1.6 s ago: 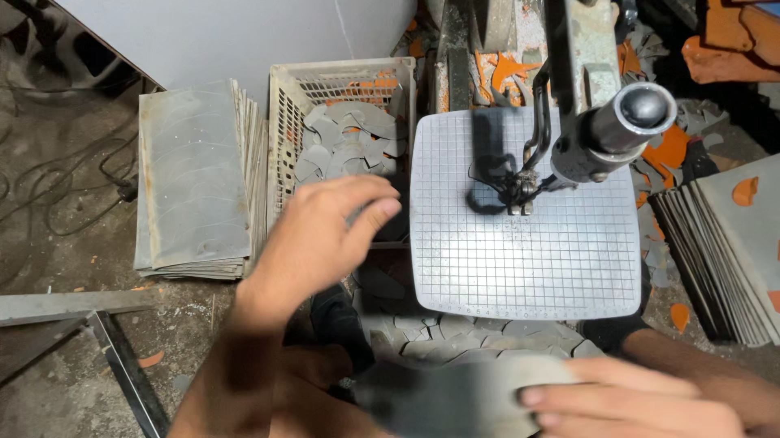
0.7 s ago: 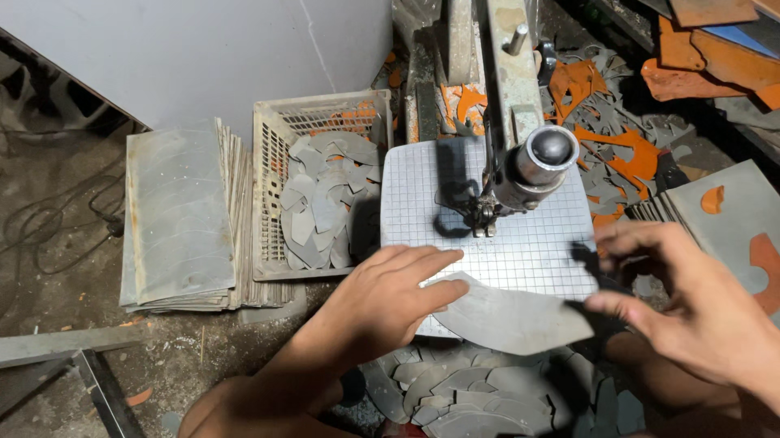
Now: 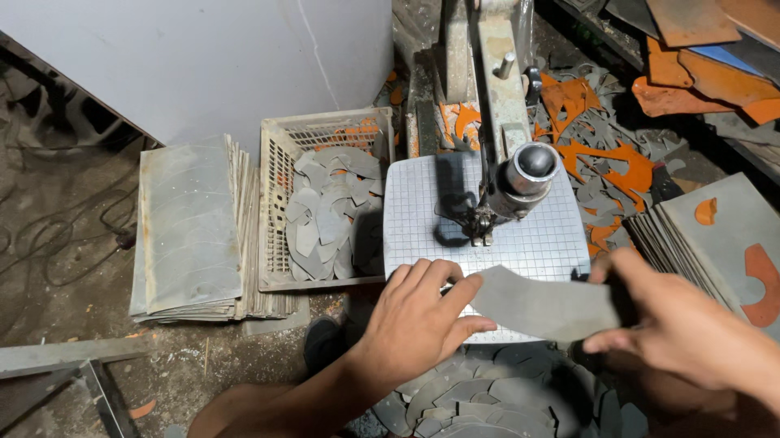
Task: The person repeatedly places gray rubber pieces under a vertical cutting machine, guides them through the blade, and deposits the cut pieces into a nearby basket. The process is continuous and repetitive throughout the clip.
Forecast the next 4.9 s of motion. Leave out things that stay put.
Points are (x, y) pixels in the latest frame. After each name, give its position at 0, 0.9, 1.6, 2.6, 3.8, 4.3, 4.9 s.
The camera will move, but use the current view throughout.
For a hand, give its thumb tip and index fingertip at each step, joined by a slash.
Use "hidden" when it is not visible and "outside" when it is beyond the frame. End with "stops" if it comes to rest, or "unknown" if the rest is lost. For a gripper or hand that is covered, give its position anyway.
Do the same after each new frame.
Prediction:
gray curved rubber piece: (542, 307) (500, 264) (498, 261) (489, 250) (491, 254) (489, 250) (486, 249)
left hand: (488, 328)/(478, 282) (464, 308)/(461, 274) (464, 295)/(457, 266) (437, 253)/(434, 238) (484, 292)/(444, 236) (469, 256)/(448, 234) (460, 236)/(461, 187)
right hand: (600, 341)/(610, 289) (545, 289)/(530, 244) (543, 279)/(536, 241) (519, 287)/(535, 253) (564, 303)/(544, 279) (528, 313)/(525, 285) (493, 307)/(506, 281)

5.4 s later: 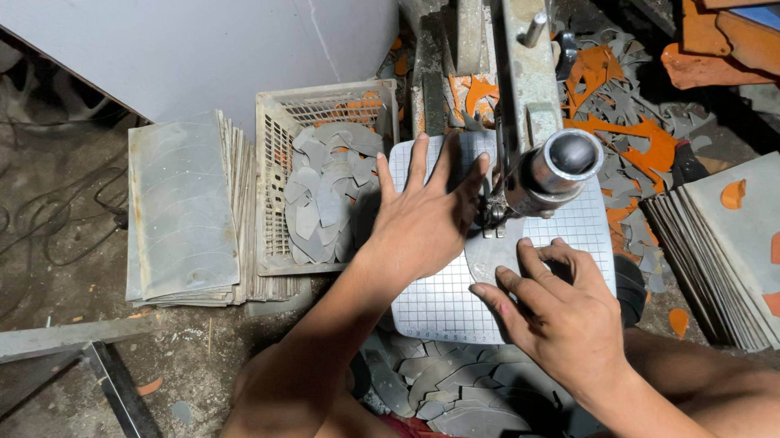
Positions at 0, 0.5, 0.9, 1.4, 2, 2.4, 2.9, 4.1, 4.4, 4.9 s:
gray curved rubber piece: (492, 241) (499, 248) (502, 244) (499, 237) (496, 230) (496, 226) (494, 213) (487, 196) (473, 161) (334, 185)
left hand: (471, 210)/(487, 157) (498, 278)/(468, 255) (512, 287)/(474, 243) (498, 271)/(475, 228) (488, 256)/(475, 223) (485, 253)/(469, 235) (481, 245)/(472, 221) (446, 225)/(476, 207) (442, 190)/(455, 160) (304, 185)/(270, 190)
right hand: (484, 291)/(504, 269) (541, 272)/(532, 228) (531, 275)/(526, 230) (525, 273)/(519, 232) (526, 267)/(522, 230) (531, 250)/(531, 219) (526, 250)/(531, 219) (521, 243)/(532, 225) (520, 232)/(530, 213) (640, 242)/(652, 225)

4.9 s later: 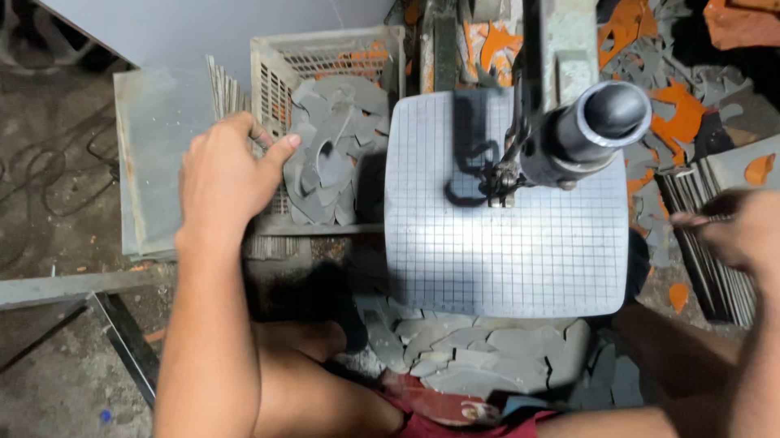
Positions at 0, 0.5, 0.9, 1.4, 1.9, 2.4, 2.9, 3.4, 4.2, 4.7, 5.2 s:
gray curved rubber piece: hidden hidden hidden (541, 300) (534, 262) (517, 232) (514, 228) (512, 225) (505, 218) (503, 209) (506, 211)
left hand: (301, 142)/(265, 147) (332, 235)/(317, 201) (344, 232)/(329, 197) (395, 255)/(387, 236) (439, 277)/(438, 246) (473, 284)/(467, 250) (477, 277)/(469, 243) (473, 263)/(470, 236) (444, 218)/(439, 192) (441, 189)/(428, 162) (445, 179)/(429, 161)
right hand: (653, 217)/(668, 199) (511, 263)/(520, 247) (512, 292)/(517, 299) (609, 323)/(600, 284) (617, 310)/(615, 277) (563, 271)/(569, 223) (558, 247)/(563, 192) (555, 241)/(565, 188) (532, 253)/(566, 221) (510, 249)/(559, 238) (509, 248)/(549, 226)

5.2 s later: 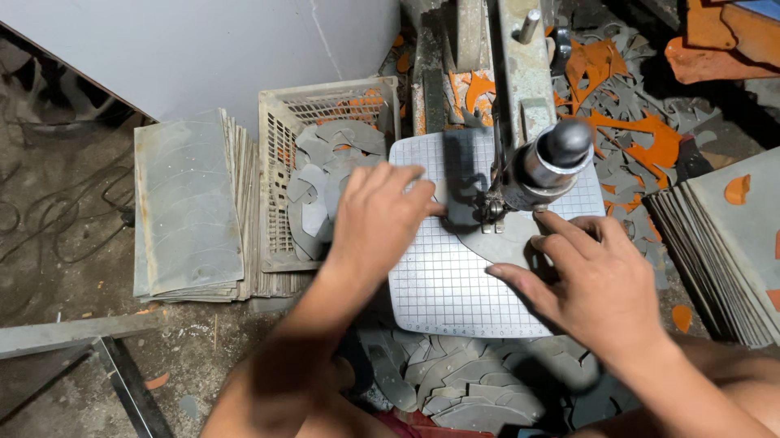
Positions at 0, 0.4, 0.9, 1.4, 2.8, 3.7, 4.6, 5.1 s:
gray curved rubber piece: (500, 236) (505, 241) (500, 242) (499, 241) (502, 242) (498, 234) (499, 217) (499, 207)
left hand: (441, 209)/(425, 193) (504, 308)/(466, 249) (498, 278)/(462, 220) (483, 253)/(457, 228) (511, 284)/(473, 240) (490, 264)/(469, 215) (449, 245)/(470, 227) (459, 225)/(476, 192)
right hand: (504, 271)/(541, 249) (568, 291)/(552, 254) (533, 307)/(535, 268) (508, 300)/(520, 269) (521, 274)/(530, 212) (529, 253)/(533, 214) (537, 248)/(537, 210) (536, 244)/(540, 208)

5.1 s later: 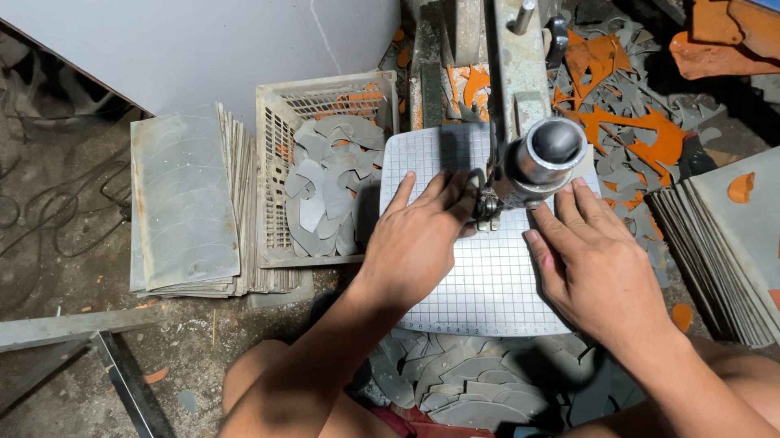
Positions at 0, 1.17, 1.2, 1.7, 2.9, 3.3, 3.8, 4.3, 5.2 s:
gray curved rubber piece: (496, 204) (443, 129) (427, 125) (325, 173) hidden hidden hidden hidden hidden
gray curved rubber piece: hidden hidden hidden hidden (535, 298) (595, 263) (486, 273) (479, 257) (490, 248)
left hand: (455, 222)/(473, 189) (402, 148)/(387, 135) (391, 141)/(372, 132) (294, 188)/(274, 191) (463, 310)/(452, 288) (501, 350)/(499, 310) (427, 286)/(454, 263) (441, 259)/(437, 226) (459, 265)/(439, 239)
right hand: (533, 241)/(538, 205) (555, 223)/(565, 197) (568, 219)/(582, 191) (522, 305)/(532, 304) (605, 349)/(610, 327) (624, 341)/(624, 334) (540, 306)/(535, 269) (509, 311)/(509, 269) (550, 279)/(530, 245)

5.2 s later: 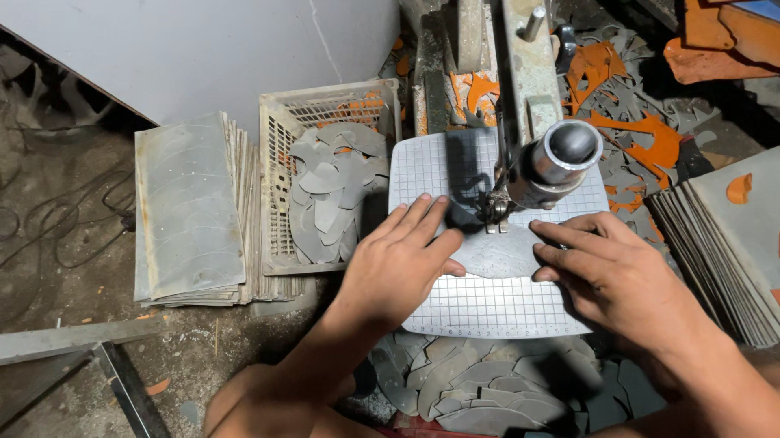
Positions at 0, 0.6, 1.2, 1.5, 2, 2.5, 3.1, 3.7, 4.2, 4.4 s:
gray curved rubber piece: (497, 251) (506, 243) (512, 234) (515, 231) (487, 250) (487, 248) (492, 234) (488, 224) stops
left hand: (467, 268)/(446, 243) (488, 273)/(467, 252) (506, 269)/(484, 261) (513, 267)/(487, 258) (437, 287)/(451, 262) (461, 297)/(458, 274) (503, 299)/(479, 286) (533, 292)/(496, 276) (536, 288)/(503, 264) (490, 294)/(478, 249)
right hand: (557, 281)/(537, 247) (570, 249)/(561, 220) (557, 212)/(557, 177) (568, 188)/(562, 164) (519, 293)/(524, 247) (523, 276)/(530, 236) (529, 246)/(530, 218) (528, 229)/(528, 214) (532, 231)/(545, 226) (503, 290)/(524, 255)

